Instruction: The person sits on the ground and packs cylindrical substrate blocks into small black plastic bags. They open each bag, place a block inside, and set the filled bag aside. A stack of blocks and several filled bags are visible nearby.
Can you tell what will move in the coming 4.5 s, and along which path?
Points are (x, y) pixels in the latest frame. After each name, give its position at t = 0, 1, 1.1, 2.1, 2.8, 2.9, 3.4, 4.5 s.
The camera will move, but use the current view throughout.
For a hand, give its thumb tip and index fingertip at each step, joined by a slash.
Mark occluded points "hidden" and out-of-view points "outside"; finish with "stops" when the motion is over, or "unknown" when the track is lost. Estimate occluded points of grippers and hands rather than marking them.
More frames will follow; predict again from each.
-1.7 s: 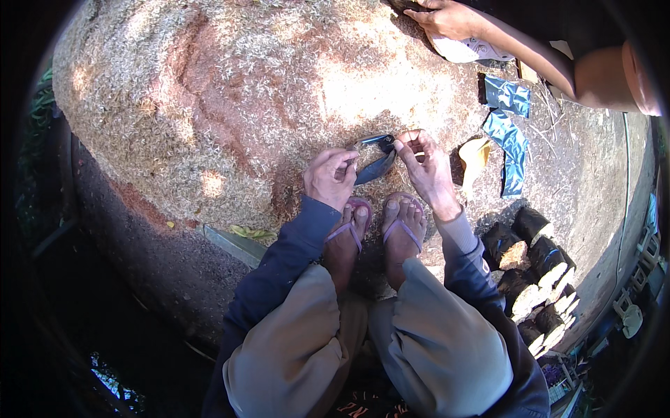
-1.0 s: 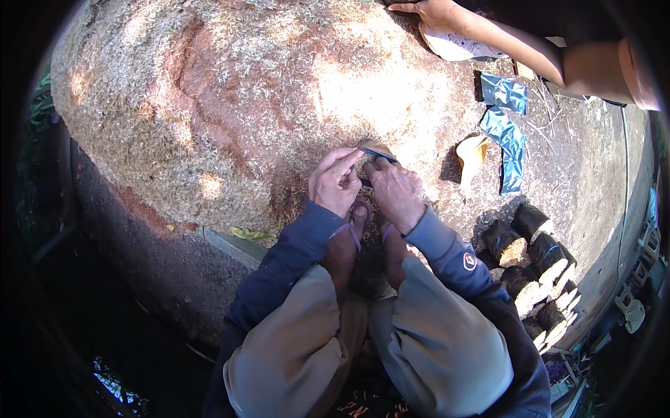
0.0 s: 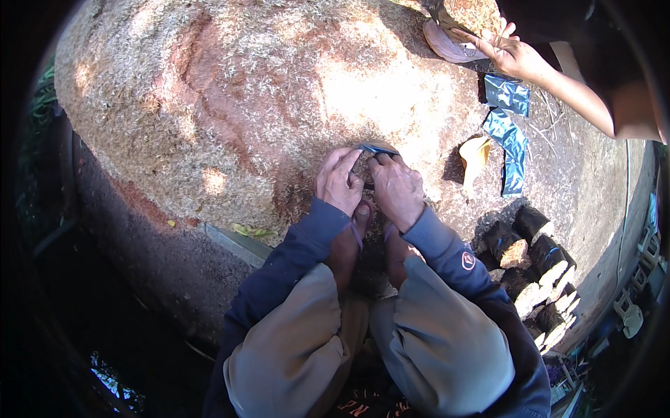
small black plastic bag: (372, 165) (373, 163) (374, 164) (371, 161) (373, 162) (373, 162) (375, 160) (308, 131)
left hand: (348, 174)/(355, 148) (350, 175)/(358, 147) (352, 178)/(362, 146) (348, 172)/(347, 145) (365, 170)/(363, 139) (364, 171)/(363, 139) (363, 171)/(362, 137) (288, 154)/(278, 114)
right hand: (381, 179)/(373, 166) (399, 153)/(399, 152) (401, 148)/(401, 151) (384, 130)/(382, 93) (384, 171)/(384, 137) (379, 171)/(377, 137) (384, 171)/(376, 152) (364, 188)/(359, 138)

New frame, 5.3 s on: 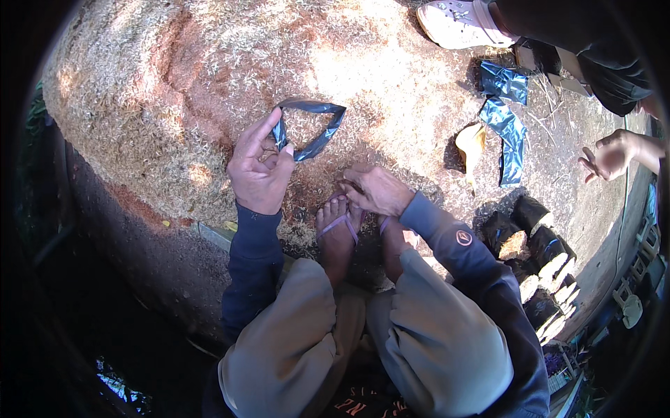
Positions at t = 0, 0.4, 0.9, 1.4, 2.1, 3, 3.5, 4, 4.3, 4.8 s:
small black plastic bag: (308, 129) (304, 131) (311, 132) (319, 138) (371, 148) (377, 151) (374, 147) (369, 146) stops
left hand: (285, 150)/(275, 109) (282, 153)/(272, 113) (288, 154)/(280, 113) (296, 157)/(290, 116) (348, 160)/(349, 130) (367, 167)/(366, 131) (361, 164)/(360, 129) (355, 162)/(352, 127) stops
right hand: (351, 189)/(344, 178) (352, 161)/(343, 149) (359, 161)/(350, 141) (393, 134)/(428, 91) (380, 120)/(370, 89) (376, 162)/(390, 129) (376, 160)/(375, 138) (384, 157)/(379, 129) (386, 157)/(384, 146) (386, 179)/(392, 165)

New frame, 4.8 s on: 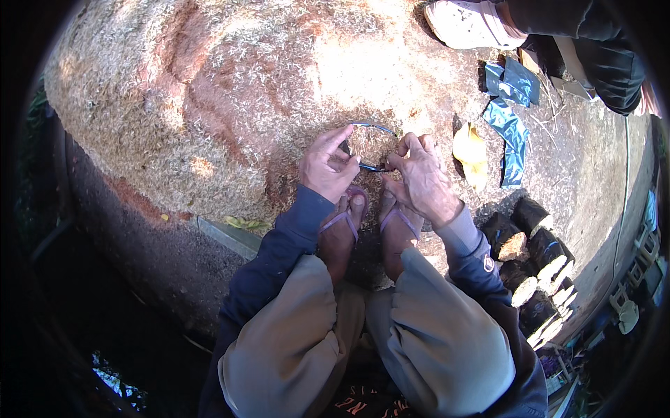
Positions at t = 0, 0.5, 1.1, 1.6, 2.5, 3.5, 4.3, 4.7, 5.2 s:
left hand: (354, 160)/(351, 125) (357, 157)/(349, 136) (355, 144)/(354, 129) (356, 131)/(357, 120) (352, 136)/(352, 132) (349, 142)/(356, 127) (355, 153)/(361, 123) (359, 153)/(361, 122) (351, 156)/(353, 124)
right hand: (388, 176)/(395, 163) (403, 147)/(405, 137) (406, 138)/(408, 122) (403, 140)/(406, 120) (399, 151)/(384, 130) (399, 163)/(402, 152) (388, 144)/(388, 126) (388, 142)/(389, 131) (403, 140)/(401, 124)

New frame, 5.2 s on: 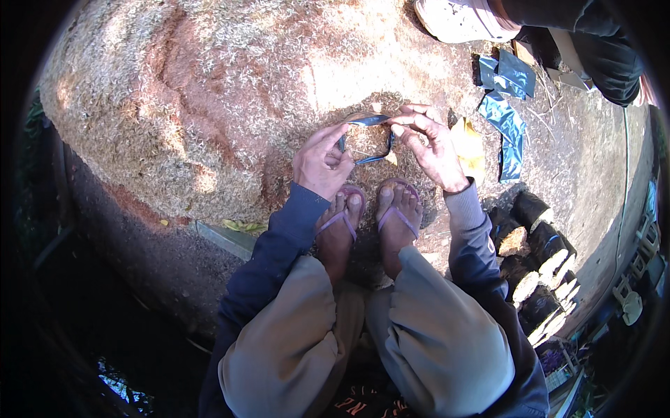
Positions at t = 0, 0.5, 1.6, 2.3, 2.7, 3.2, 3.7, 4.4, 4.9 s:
small black plastic bag: (367, 140) (328, 159) (362, 140) (358, 135) (358, 135) (361, 135) stops
left hand: (345, 156)/(346, 123) (305, 172)/(307, 139) (344, 151)/(342, 122) (343, 151)/(344, 119) (345, 150)/(345, 119) (342, 151)/(343, 121) (340, 152)/(342, 124) (353, 142)/(342, 114) (354, 137)/(343, 116)
right hand: (398, 138)/(395, 122) (352, 114)/(369, 68) (385, 143)/(389, 100) (368, 147)/(359, 129) (366, 150)/(359, 129) (376, 143)/(369, 123) (393, 144)/(384, 120) (394, 135)/(398, 130) (387, 126)/(394, 122)

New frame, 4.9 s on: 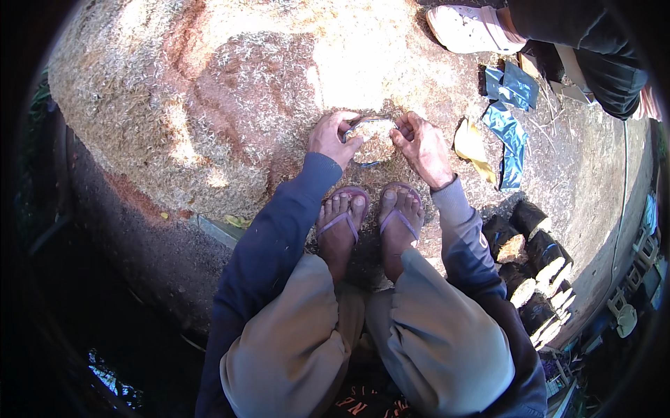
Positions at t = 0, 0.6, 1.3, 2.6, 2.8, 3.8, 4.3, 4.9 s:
left hand: (361, 139)/(351, 119) (367, 143)/(359, 122) (366, 136)/(355, 120) (361, 148)/(346, 123) (356, 144)/(347, 126) (346, 138)/(343, 123) stops
right hand: (394, 130)/(401, 127) (390, 137)/(393, 136) (394, 163)/(391, 152) (385, 158)/(385, 143) (382, 155)/(381, 141) (393, 155)/(380, 126) (395, 162)/(385, 133) (374, 181)/(354, 148)

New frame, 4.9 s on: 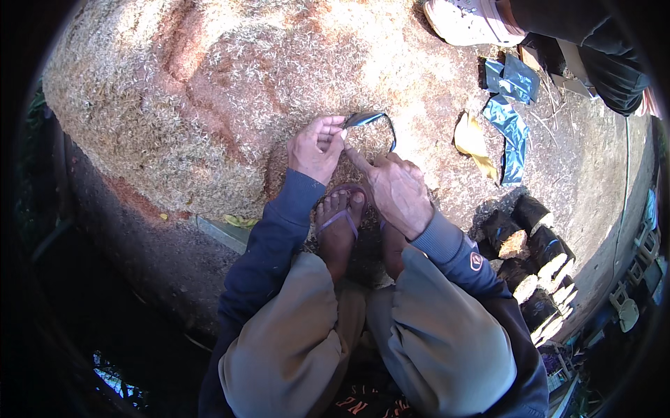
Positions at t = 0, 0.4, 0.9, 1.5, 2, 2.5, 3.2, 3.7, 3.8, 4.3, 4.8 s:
left hand: (343, 134)/(340, 120) (344, 134)/(339, 119) (343, 134)/(339, 120) (342, 136)/(340, 119) (360, 121)/(365, 113) (360, 130)/(359, 129) (361, 136)/(360, 115) (361, 151)/(352, 119) (360, 150)/(349, 119) (363, 153)/(359, 148) (360, 160)/(353, 157)
right hand: (373, 178)/(352, 145) (374, 182)/(354, 153) (384, 177)/(369, 150) (372, 149)/(359, 129) (391, 138)/(394, 122) (378, 133)/(378, 124) (406, 129)/(401, 113) (414, 139)/(408, 126) (414, 140)/(407, 127) (419, 153)/(414, 137) (418, 151)/(419, 145)

